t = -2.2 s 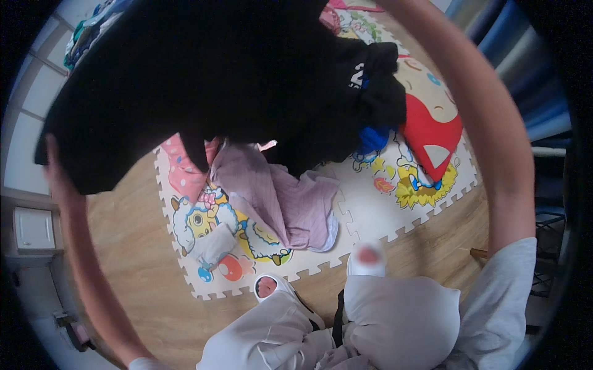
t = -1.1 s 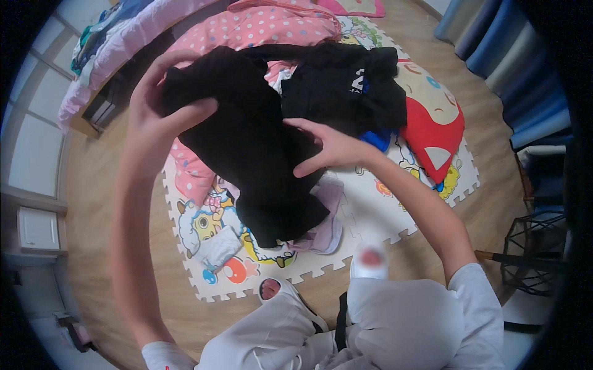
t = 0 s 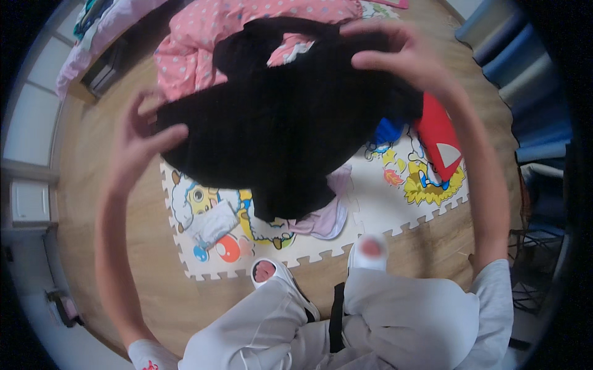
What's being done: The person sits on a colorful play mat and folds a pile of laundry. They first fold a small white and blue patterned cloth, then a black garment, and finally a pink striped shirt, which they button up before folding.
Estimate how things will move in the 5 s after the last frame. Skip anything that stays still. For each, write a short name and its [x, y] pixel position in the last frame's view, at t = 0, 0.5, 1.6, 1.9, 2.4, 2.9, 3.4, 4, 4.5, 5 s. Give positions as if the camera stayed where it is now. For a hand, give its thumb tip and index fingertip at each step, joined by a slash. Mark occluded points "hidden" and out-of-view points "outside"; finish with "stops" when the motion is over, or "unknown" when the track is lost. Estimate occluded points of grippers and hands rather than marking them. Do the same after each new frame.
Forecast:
black shorts: [273, 129] [214, 39] [281, 158] [278, 162] [280, 153] [274, 144] [272, 140] [248, 50] [224, 49] [241, 61]
left hand: [178, 131]/[166, 93] [111, 63]/[116, 39] [279, 225]/[279, 209] [266, 237]/[269, 224] [294, 210]/[295, 179] [255, 155]/[254, 134] [245, 136]/[240, 103] unknown
right hand: [352, 55]/[340, 36] [394, 2]/outside [340, 215]/[333, 198] [338, 218]/[328, 204] [334, 192]/[329, 181] [292, 197]/[290, 175] [306, 180]/[302, 141] unknown

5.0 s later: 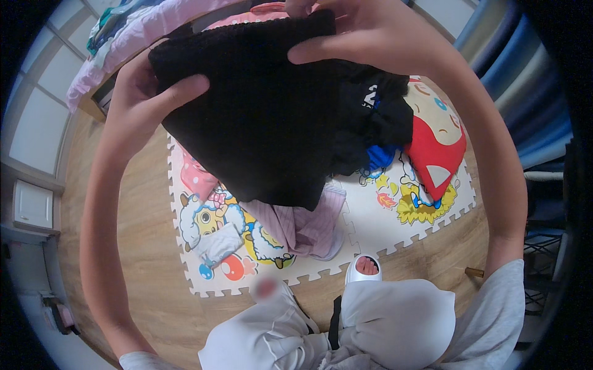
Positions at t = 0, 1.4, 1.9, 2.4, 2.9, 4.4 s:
black shorts: [255, 111] [298, 209] [301, 239] [302, 217] [299, 219] [299, 213]
left hand: [198, 89]/[197, 58] [287, 294]/[295, 287] [302, 317]/[305, 302] [277, 203]/[269, 185] [279, 250]/[263, 252] [263, 253]/[271, 245]
right hand: [295, 56]/[300, 27] [349, 280]/[332, 270] [345, 307]/[333, 293] [310, 194]/[314, 176] [343, 225]/[351, 211] [345, 238]/[336, 229]

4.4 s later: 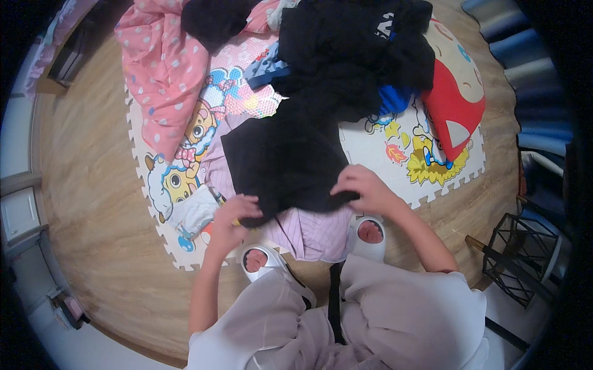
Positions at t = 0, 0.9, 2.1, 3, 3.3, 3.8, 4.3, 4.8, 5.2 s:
black shorts: [287, 168] [291, 182] [170, 300] [168, 286] [182, 258] [197, 225] [173, 250] [199, 229] [193, 230]
small white and blue patterned cloth: [194, 212] hidden [190, 216] [171, 170] [162, 174] stops
left hand: [246, 222]/[255, 211] [254, 173]/[242, 165] [157, 311]/[149, 299] [152, 309]/[140, 292] [147, 273]/[139, 252] [194, 254]/[186, 247] [174, 276]/[167, 265] [201, 262]/[186, 259] [187, 268]/[183, 271]
right hand: [346, 199]/[336, 189] [311, 161]/[329, 132] [226, 229]/[213, 215] [168, 192]/[157, 177] [199, 186]/[192, 206] [217, 200]/[232, 194] [168, 251]/[174, 228] [225, 231]/[231, 211] [248, 195]/[259, 188]

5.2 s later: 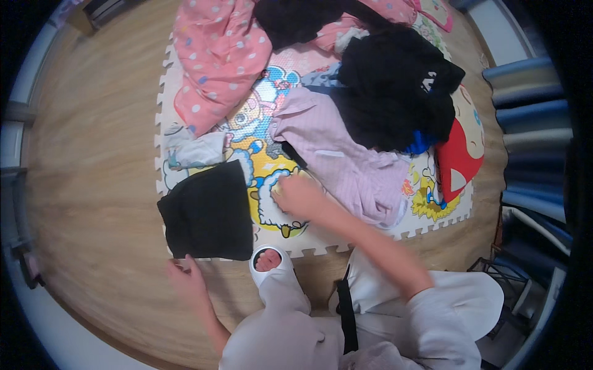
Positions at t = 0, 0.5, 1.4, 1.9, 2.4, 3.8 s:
pink striped shirt: [343, 157] [344, 161] [338, 135] [376, 45] [451, 33] [323, 132]
left hand: [186, 256]/[179, 258] [322, 179]/[336, 166] [344, 120]/[349, 98] unknown
right hand: [277, 193]/[286, 189] [393, 208]/[394, 196] [395, 136]/[390, 93] unknown

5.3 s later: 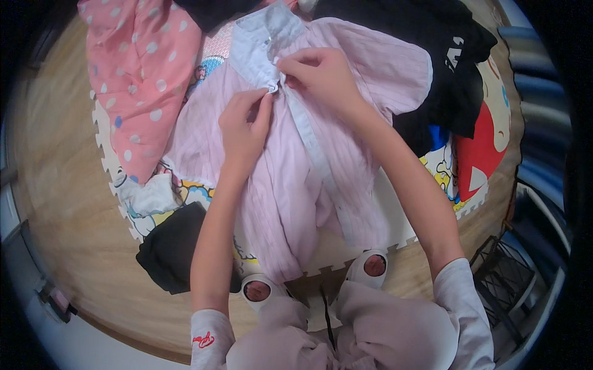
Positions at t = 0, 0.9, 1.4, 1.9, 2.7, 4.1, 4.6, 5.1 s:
left hand: [269, 97]/[266, 91] [265, 98]/[264, 93] [278, 100]/[272, 91] [280, 93]/[283, 95] [280, 97]/[278, 92] [271, 96]/[267, 91] stops
right hand: [283, 65]/[283, 73] [278, 100]/[282, 85] [286, 86]/[288, 78] [289, 85]/[291, 73] [286, 94]/[285, 86] stops

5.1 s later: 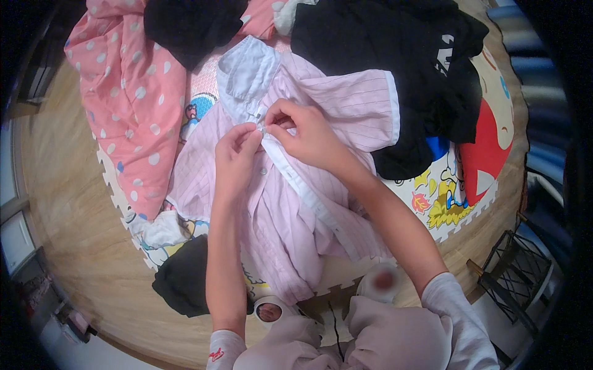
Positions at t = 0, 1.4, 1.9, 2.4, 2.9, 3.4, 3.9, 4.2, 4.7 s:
pink striped shirt: [287, 176] [284, 186] [291, 199] [293, 199] [292, 204] [294, 204] [297, 206] [296, 209] [293, 213]
left hand: [258, 131]/[258, 126] [259, 133]/[256, 123] [273, 149]/[261, 131] [273, 155]/[262, 135] [268, 153]/[266, 140] [262, 143]/[259, 130] [261, 144]/[264, 134] [278, 158]/[268, 137] [273, 157]/[268, 138]
right hand: [272, 127]/[271, 122] [273, 129]/[273, 113] [281, 141]/[271, 120] [284, 149]/[277, 134] [288, 148]/[286, 134] [281, 153]/[279, 136] [283, 147]/[277, 136] [287, 149]/[281, 138] [293, 154]/[287, 139]

